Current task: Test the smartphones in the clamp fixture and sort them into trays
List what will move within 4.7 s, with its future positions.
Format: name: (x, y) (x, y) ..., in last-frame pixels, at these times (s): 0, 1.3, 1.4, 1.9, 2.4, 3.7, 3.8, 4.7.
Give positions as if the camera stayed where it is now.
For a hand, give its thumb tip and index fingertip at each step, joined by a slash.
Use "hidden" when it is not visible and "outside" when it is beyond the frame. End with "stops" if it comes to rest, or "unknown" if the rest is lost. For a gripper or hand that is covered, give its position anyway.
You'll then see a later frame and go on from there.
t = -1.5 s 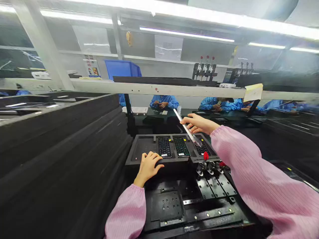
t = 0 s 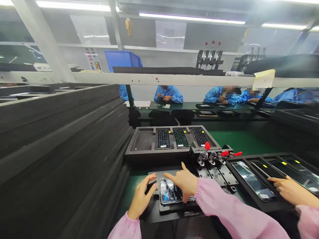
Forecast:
smartphone in clear plastic sleeve: (173, 191) (182, 189) (185, 188) (184, 190) (181, 190) (183, 191) (182, 191) (182, 188)
black sliding phone carrier plate: (174, 200) (174, 200) (190, 187) (196, 190) (190, 193) (189, 197) stops
red-handled toggle clamp: (207, 147) (207, 147) (207, 147) (207, 147) (207, 147) (207, 146) (207, 146) (203, 165)
left hand: (156, 184)/(157, 177) (177, 200)/(180, 192) (188, 204)/(191, 199) (188, 196)/(187, 186) (169, 195)/(169, 187) (172, 182)/(173, 187) (172, 182)/(173, 187) (168, 197)/(173, 186)
right hand: (185, 203)/(164, 174) (188, 195)/(177, 163) (198, 174)/(195, 152) (217, 197)/(215, 194) (215, 194)/(213, 199) (208, 162)/(210, 151) (206, 149)/(210, 137) (202, 178)/(202, 166)

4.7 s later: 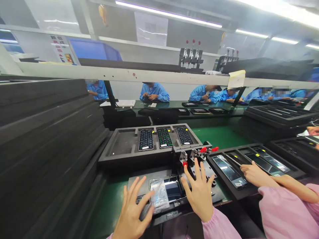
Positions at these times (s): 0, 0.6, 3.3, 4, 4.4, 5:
left hand: (148, 204)/(154, 192) (154, 221)/(156, 193) (180, 140)/(187, 138) (185, 139)/(192, 136) (144, 168)/(148, 151) (143, 200)/(146, 186)
right hand: (183, 178)/(184, 166) (196, 195)/(191, 188) (232, 167)/(220, 162) (239, 163)/(226, 155) (207, 171)/(202, 167) (184, 165)/(187, 167)

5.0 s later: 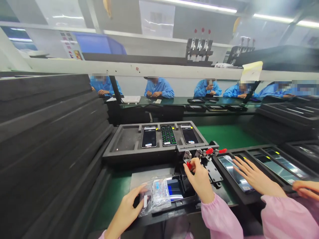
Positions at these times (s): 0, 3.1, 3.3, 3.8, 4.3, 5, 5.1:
smartphone in clear plastic sleeve: (169, 191) (182, 187) (182, 187) (180, 189) (191, 190) (194, 188) (194, 188)
black sliding phone carrier plate: (171, 200) (185, 195) (185, 195) (184, 198) (193, 197) (195, 195) (195, 195)
red-handled toggle clamp: (189, 165) (192, 145) stops
red-handled toggle clamp: (209, 152) (209, 152) (209, 152) (201, 163) (204, 143) stops
red-handled toggle clamp: (222, 151) (222, 151) (222, 151) (222, 151) (222, 149) (210, 159) (211, 160)
left hand: (145, 197)/(149, 183) (141, 128)/(146, 121) (138, 144)/(141, 138) (155, 198)/(158, 189) (167, 190)/(170, 189) (170, 194)/(183, 180) (170, 193)/(183, 178)
right hand: (188, 165)/(190, 167) (221, 195)/(216, 190) (214, 180)/(212, 178) (198, 162)/(202, 166) (223, 150)/(228, 142) (212, 174)/(209, 162) (217, 177)/(214, 166)

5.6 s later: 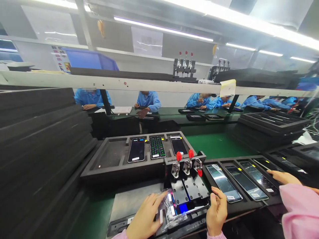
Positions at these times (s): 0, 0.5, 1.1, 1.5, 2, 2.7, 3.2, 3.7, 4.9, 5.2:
smartphone in clear plastic sleeve: (183, 206) (183, 206) (183, 206) (183, 206) (183, 206) (148, 214) (122, 226) (122, 225) (124, 223) (126, 223)
black sliding phone carrier plate: (185, 214) (185, 214) (185, 214) (185, 214) (185, 214) (151, 224) (126, 234) (118, 237) stops
red-handled toggle clamp: (200, 173) (200, 173) (200, 173) (200, 172) (200, 172) (208, 163) stops
left hand: (158, 215)/(169, 193) (158, 213)/(169, 195) (158, 213)/(168, 197) (158, 212)/(168, 198) (158, 212)/(167, 198) (113, 229)/(122, 209) outside/(98, 231) (104, 227)/(99, 208) unknown
right hand: (214, 195)/(214, 189) (211, 194)/(210, 190) (203, 184)/(205, 180) (198, 175)/(202, 173) (197, 173)/(203, 170) (209, 183)/(209, 186) (143, 218)/(141, 202) (153, 217)/(147, 216) (151, 224)/(145, 212) (145, 221)/(147, 222)

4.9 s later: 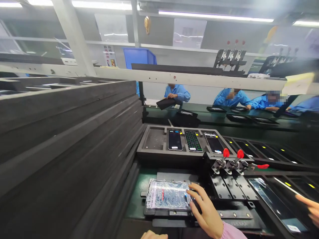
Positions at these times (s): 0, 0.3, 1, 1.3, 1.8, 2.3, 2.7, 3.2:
smartphone in clear plastic sleeve: (169, 195) (170, 195) (166, 196) (163, 159) (151, 139) (154, 138) stops
black smartphone with yellow tag: (174, 139) (174, 139) (174, 139) (174, 139) (174, 139) (172, 159) (168, 185) (169, 196)
right hand: (192, 204)/(187, 193) (187, 199)/(188, 201) (162, 216)/(155, 177) (154, 156)/(164, 136) (152, 126)/(157, 124) unknown

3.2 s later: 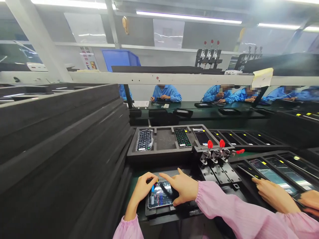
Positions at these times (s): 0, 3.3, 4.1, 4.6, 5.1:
black smartphone with yellow tag: (163, 194) (187, 182) (191, 187) stops
black smartphone with yellow tag: (202, 137) (201, 131) (164, 141) stops
black sliding phone carrier plate: (165, 202) (165, 202) (165, 202) (165, 202) (197, 193)
red-handled toggle clamp: (210, 145) (210, 145) (210, 145) (210, 145) (209, 163)
left hand: (157, 177)/(159, 180) (174, 178)/(176, 173) (174, 176)/(177, 172) (178, 218)/(174, 176) (176, 209)/(174, 177)
right hand: (174, 207)/(160, 174) (198, 117)/(197, 119) (161, 128)/(163, 127) (206, 154)/(205, 146) (205, 163)/(207, 160)

